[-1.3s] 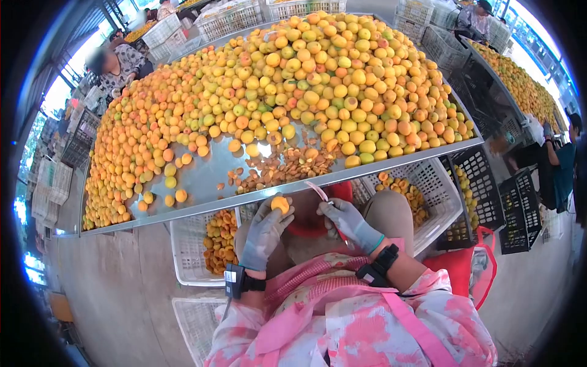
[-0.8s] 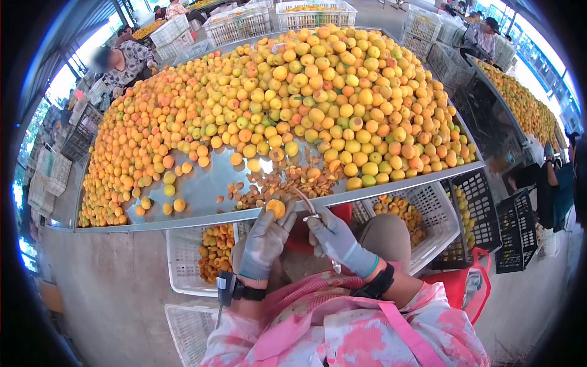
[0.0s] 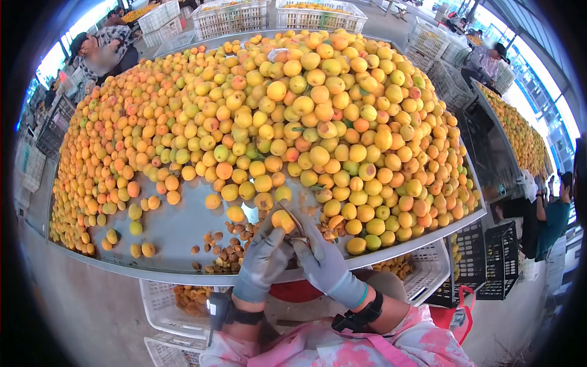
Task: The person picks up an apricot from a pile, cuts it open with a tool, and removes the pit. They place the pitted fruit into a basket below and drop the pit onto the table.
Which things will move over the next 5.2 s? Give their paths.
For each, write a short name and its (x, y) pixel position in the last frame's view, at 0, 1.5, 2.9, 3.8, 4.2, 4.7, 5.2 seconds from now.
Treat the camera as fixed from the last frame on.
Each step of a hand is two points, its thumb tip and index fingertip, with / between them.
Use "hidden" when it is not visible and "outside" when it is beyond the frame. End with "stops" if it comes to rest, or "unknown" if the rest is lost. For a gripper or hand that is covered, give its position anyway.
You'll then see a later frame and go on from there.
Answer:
red-handled curved pitting knife: (301, 234) (284, 238) (286, 240) (284, 241) (284, 241) (276, 243) (282, 245)
yellow-orange apricot: (283, 221) (269, 231) (268, 233) (266, 234) (270, 234) (265, 239) (272, 240)
left hand: (279, 230)/(286, 206) (276, 238)/(275, 217) (268, 240)/(269, 222) (269, 239)/(267, 220) (280, 241)/(270, 222) (277, 243)/(268, 233) (280, 243)/(279, 232)
right hand: (297, 249)/(301, 219) (285, 250)/(285, 216) (281, 251)/(281, 221) (283, 254)/(279, 219) (285, 255)/(286, 220) (278, 259)/(278, 225) (286, 259)/(282, 229)

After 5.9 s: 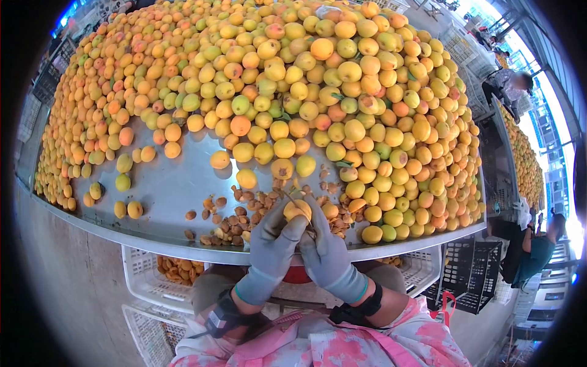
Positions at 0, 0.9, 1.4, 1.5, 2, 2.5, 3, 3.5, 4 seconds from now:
red-handled curved pitting knife: (305, 217) (309, 224) (307, 222) (307, 223) (298, 224) (293, 233) (307, 231) (303, 223) (309, 225)
yellow-orange apricot: (297, 212) (293, 210) (292, 209) (292, 209) (285, 215) (278, 219) (295, 218) (296, 222) (299, 221)
left hand: (301, 219)/(298, 196) (303, 221)/(296, 190) (303, 222)/(290, 188) (302, 220)/(293, 187) (304, 226)/(288, 188) (296, 229)/(281, 187) (310, 225)/(293, 184) (310, 226)/(302, 193) (314, 227)/(305, 194)
right hand: (299, 236)/(315, 195) (305, 239)/(311, 197) (300, 238)/(311, 195) (300, 238)/(311, 195) (296, 243)/(306, 199) (289, 245)/(284, 196) (304, 243)/(299, 198) (308, 244)/(299, 207) (306, 244)/(300, 206)

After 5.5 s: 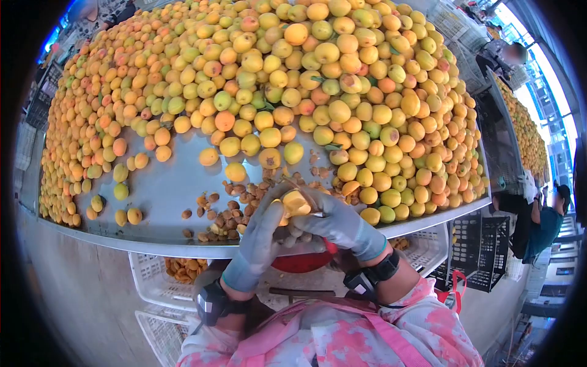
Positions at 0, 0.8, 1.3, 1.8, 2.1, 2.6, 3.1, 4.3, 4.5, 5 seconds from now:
red-handled curved pitting knife: (316, 218) (314, 236) (239, 310) (336, 186) (342, 175) (348, 208) (344, 205) (327, 176) (320, 183) (304, 220)
yellow-orange apricot: (292, 206) (262, 194) (255, 194) (287, 201) (287, 201) (288, 209) (290, 210) (291, 220) (291, 220) (283, 206)
cut apricot half: hidden (282, 220) (119, 337) hidden hidden hidden hidden hidden hidden hidden
left hand: (277, 201)/(296, 186) (274, 193)/(272, 178) (254, 198)/(255, 175) (292, 211)/(292, 187) (299, 207)/(295, 184) (305, 211)/(293, 192) (306, 213)/(298, 192) (289, 217)/(285, 194) (296, 224)/(285, 196) (303, 228)/(300, 195)
right hand: (295, 220)/(286, 203) (300, 221)/(297, 210) (200, 276)/(203, 197) (315, 170)/(350, 120) (323, 155)/(321, 133) (320, 182)/(311, 170) (314, 181)/(305, 166) (291, 175)/(288, 170) (291, 190)/(287, 163) (273, 223)/(265, 217)

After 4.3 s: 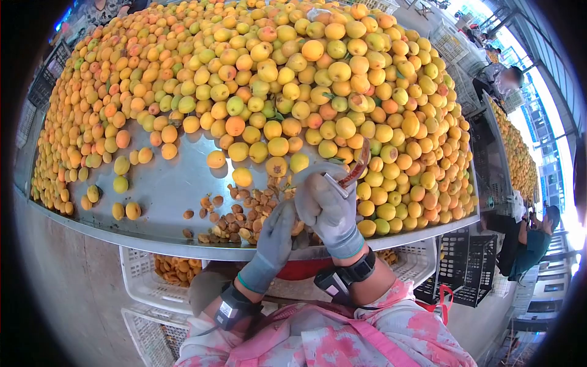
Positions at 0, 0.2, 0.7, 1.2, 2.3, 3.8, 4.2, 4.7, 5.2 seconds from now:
red-handled curved pitting knife: (342, 184) (335, 191) (318, 223) (320, 203) (315, 215) (309, 216) (321, 219) (329, 220) (314, 218)
yellow-orange apricot: (297, 226) (295, 227) (291, 212) (286, 195) (262, 187) (284, 200) (299, 206) (302, 209) (285, 199)
left hand: (295, 223)/(294, 201) (299, 230)/(292, 203) (309, 233)/(307, 202) (294, 209)/(281, 175) (249, 186)/(258, 171) (242, 187)/(288, 177) (261, 193)/(296, 176) (265, 194)/(297, 177) (284, 202)/(289, 184)
right hand: (310, 181)/(306, 177) (308, 196)/(305, 171) (289, 225)/(282, 219) (312, 186)/(304, 183) (300, 214)/(291, 209) (291, 208)/(289, 196) (309, 212)/(301, 202) (318, 212)/(310, 205) (303, 211)/(297, 201)

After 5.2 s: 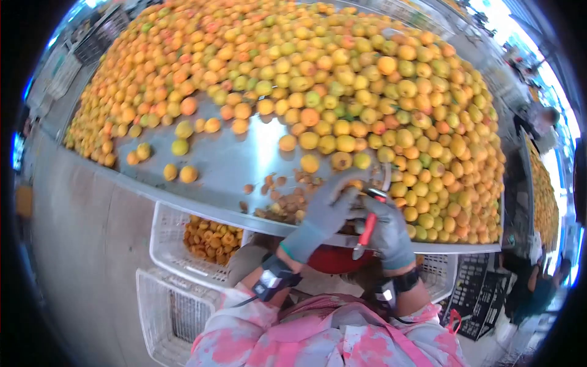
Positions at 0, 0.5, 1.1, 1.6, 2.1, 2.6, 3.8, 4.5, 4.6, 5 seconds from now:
red-handled curved pitting knife: (375, 207) (381, 161) (351, 160) (339, 167) (363, 169) (386, 185) (370, 186) (368, 190) stops
yellow-orange apricot: (353, 186) (292, 181) hidden hidden hidden hidden hidden hidden hidden hidden
yellow apricot with brown blemish: (341, 161) (341, 161) (341, 161) (344, 163) (348, 166) (359, 178) (354, 179) (358, 183) stops
left hand: (353, 189)/(359, 174) (278, 167)/(297, 166) (171, 223)/(165, 212) (252, 162)/(254, 144) (304, 150)/(306, 141) (357, 172)/(357, 162) (351, 172)/(359, 166) (359, 184)/(362, 176) (365, 193)/(364, 179) (363, 188)/(362, 177)
right hand: (368, 199)/(362, 191) (371, 165)/(374, 151) (348, 165)/(352, 149) (344, 176)/(346, 156) (355, 178)/(357, 155) (371, 185)/(369, 169) (366, 200)/(379, 170) (363, 202)/(381, 168) (361, 204)/(378, 169) (360, 207)/(377, 169)

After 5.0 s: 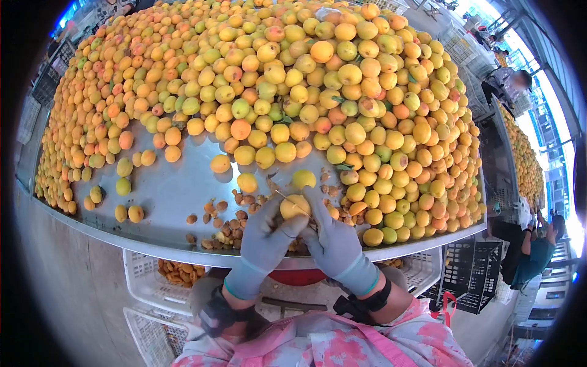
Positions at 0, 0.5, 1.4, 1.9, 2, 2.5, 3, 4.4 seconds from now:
red-handled curved pitting knife: (306, 214) (304, 216) (304, 215) (302, 213) (303, 217) (299, 219) (309, 227) (303, 219)
left hand: (298, 213)/(299, 196) (298, 218)/(292, 191) (288, 212)/(290, 191) (293, 213)/(290, 191) (292, 214)/(296, 200) (304, 222)/(291, 201) (307, 226)/(302, 209) (303, 214)/(295, 191)
right hand: (303, 230)/(315, 185) (301, 233)/(309, 186) (300, 230)/(310, 183) (299, 230)/(306, 186) (299, 231)/(307, 188) (297, 237)/(305, 189) (309, 241)/(306, 198) (300, 236)/(311, 190)

